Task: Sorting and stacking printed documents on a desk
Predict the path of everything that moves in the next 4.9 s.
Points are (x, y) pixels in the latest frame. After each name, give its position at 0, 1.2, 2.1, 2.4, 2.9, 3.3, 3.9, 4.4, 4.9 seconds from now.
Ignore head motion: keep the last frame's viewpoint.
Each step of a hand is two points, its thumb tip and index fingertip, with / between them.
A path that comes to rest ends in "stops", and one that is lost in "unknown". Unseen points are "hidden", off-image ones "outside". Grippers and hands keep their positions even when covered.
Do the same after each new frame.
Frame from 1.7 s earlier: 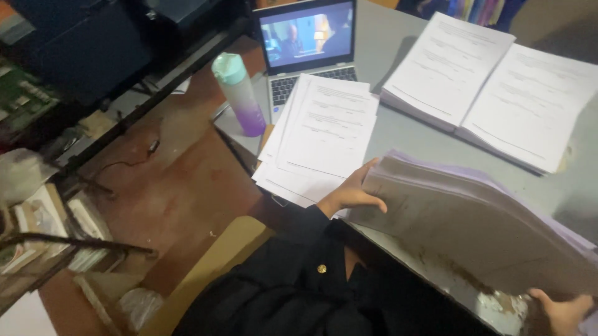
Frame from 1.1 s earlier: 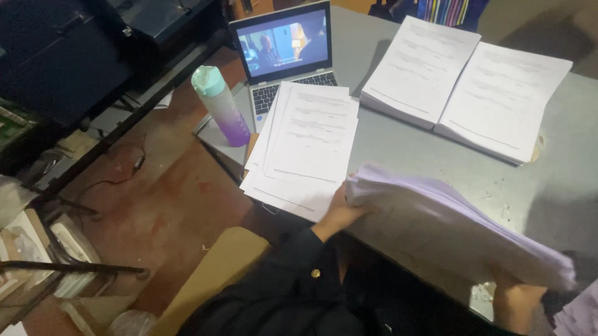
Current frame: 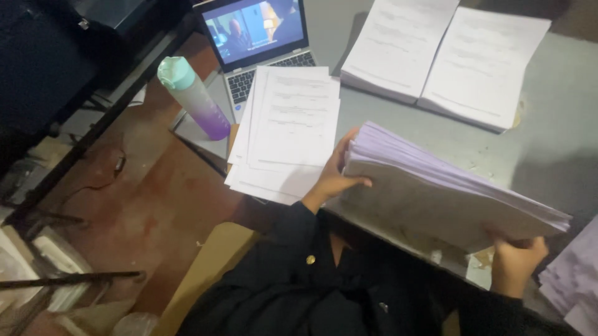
stack of printed sheets: (444, 198) (443, 206) (441, 202) (453, 196) (435, 214) (447, 196) (432, 192) (438, 192) (441, 192)
left hand: (371, 182)/(356, 130) (379, 199)/(357, 134) (372, 189)/(356, 142) (380, 173)/(368, 146) (366, 182)/(360, 156) (376, 191)/(356, 143) (376, 190)/(358, 141) stops
right hand: (486, 224)/(509, 216) (513, 229)/(545, 211) (500, 233)/(493, 205) (479, 223)/(512, 214) (476, 237)/(495, 207) (471, 218)/(566, 216) (447, 199)/(449, 170) (431, 211)/(471, 171) (438, 219)/(467, 175)

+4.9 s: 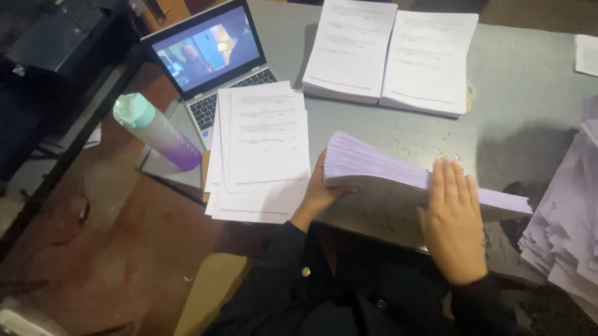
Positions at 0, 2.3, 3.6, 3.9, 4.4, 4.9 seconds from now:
stack of printed sheets: (416, 182) (428, 191) (407, 172) (405, 177) (400, 167) (398, 170)
left hand: (356, 189)/(331, 146) (345, 191)/(330, 168) (356, 209)/(369, 182) (353, 204)/(368, 185) (346, 196)/(335, 176) (370, 231)/(375, 228)
right hand: (418, 209)/(436, 163) (479, 260)/(468, 240) (423, 223)/(425, 202) (428, 215)/(427, 202) (459, 238)/(445, 209) (474, 233)/(467, 223)

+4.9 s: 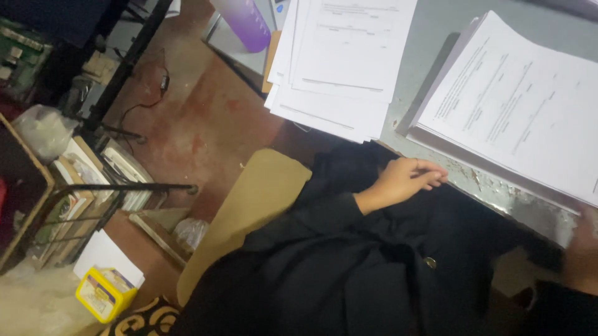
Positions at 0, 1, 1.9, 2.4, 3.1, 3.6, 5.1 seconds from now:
stack of printed sheets: (519, 107) (540, 110) (532, 109) (542, 107) (534, 112) stops
left hand: (439, 175)/(447, 173) (467, 175)/(464, 160) (469, 177)/(463, 152) (470, 163)/(474, 156) (487, 141)/(462, 146) (478, 146)/(455, 145) (486, 160)/(454, 148)
right hand: (583, 218)/(578, 203) (524, 179)/(534, 159) (509, 175)/(525, 168) (522, 170)/(526, 174) (514, 169)/(524, 159) (535, 185)/(529, 169) (496, 168)/(495, 152)

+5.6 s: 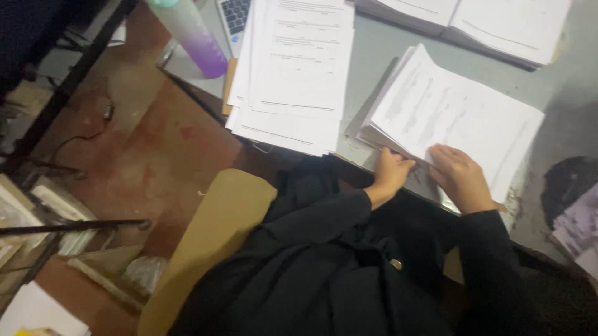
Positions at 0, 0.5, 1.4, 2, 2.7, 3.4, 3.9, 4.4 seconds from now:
stack of printed sheets: (453, 123) (456, 123) (457, 121) (456, 122) (456, 123) (472, 178) (461, 216) (470, 222)
stack of printed sheets: hidden hidden hidden hidden hidden (436, 93) (439, 114) (443, 115)
left hand: (413, 162)/(392, 151) (416, 161)/(401, 157) (423, 162)/(401, 156) (421, 161)/(403, 154) (415, 161)/(402, 155) (398, 133)/(390, 125) (392, 121)/(394, 115) (394, 116)/(385, 118)
right hand: (428, 167)/(428, 153) (434, 169)/(431, 146) (435, 165)/(436, 132) (434, 163)/(428, 140) (436, 153)/(427, 139) (469, 217)/(456, 196) (463, 260)/(448, 242) (461, 265)/(454, 254)

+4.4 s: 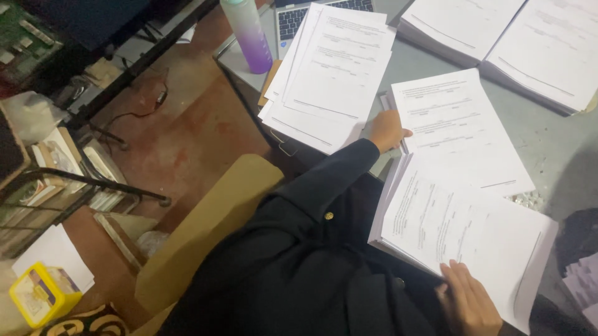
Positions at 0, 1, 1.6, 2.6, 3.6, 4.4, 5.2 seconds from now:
stack of printed sheets: (465, 235) (445, 241) (360, 183) (278, 125) (399, 154) (431, 161) hidden
stack of printed sheets: (458, 135) (451, 133) (451, 133) (449, 160) hidden (540, 162) (473, 158)
left hand: (412, 132)/(403, 134) (386, 207)/(392, 208) (296, 168)/(306, 147) (209, 148)/(209, 125) (332, 147)/(339, 127) (392, 114)/(394, 114) (394, 147)/(394, 128)
right hand: (450, 276)/(444, 264) (409, 276)/(414, 262) (517, 273)/(478, 282) (463, 233)/(415, 233) unknown

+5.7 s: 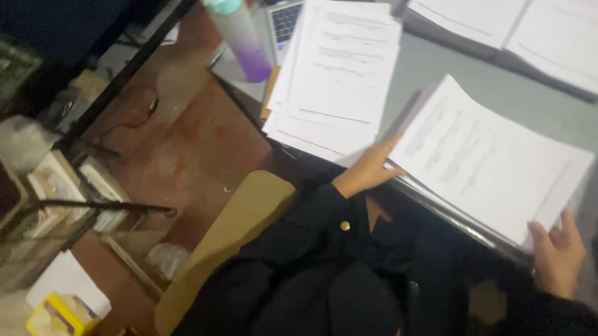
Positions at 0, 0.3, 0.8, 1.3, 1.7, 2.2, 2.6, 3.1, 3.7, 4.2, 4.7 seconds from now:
stack of printed sheets: (491, 159) (486, 161) (484, 160) (479, 157) (476, 157) (490, 155) (487, 151) (482, 166) (442, 195) (466, 240) (517, 188)
left hand: (405, 176)/(402, 130) (398, 180)/(397, 136) (398, 180)/(397, 139) (400, 185)/(419, 166) (398, 183)/(415, 168) (407, 174)/(419, 165) (400, 161)/(417, 164) (414, 212)/(408, 214) (406, 215)/(412, 220) (345, 181)/(374, 200) (413, 164)/(420, 139)
right hand: (534, 224)/(559, 209) (534, 223)/(547, 203) (533, 221)/(545, 205) (493, 222)/(513, 205) (469, 224)/(480, 204) (486, 215)/(484, 199) (490, 211)/(490, 200) (481, 224)/(466, 206) (517, 287)/(535, 283) (497, 291)/(505, 285) (581, 258)/(584, 269)

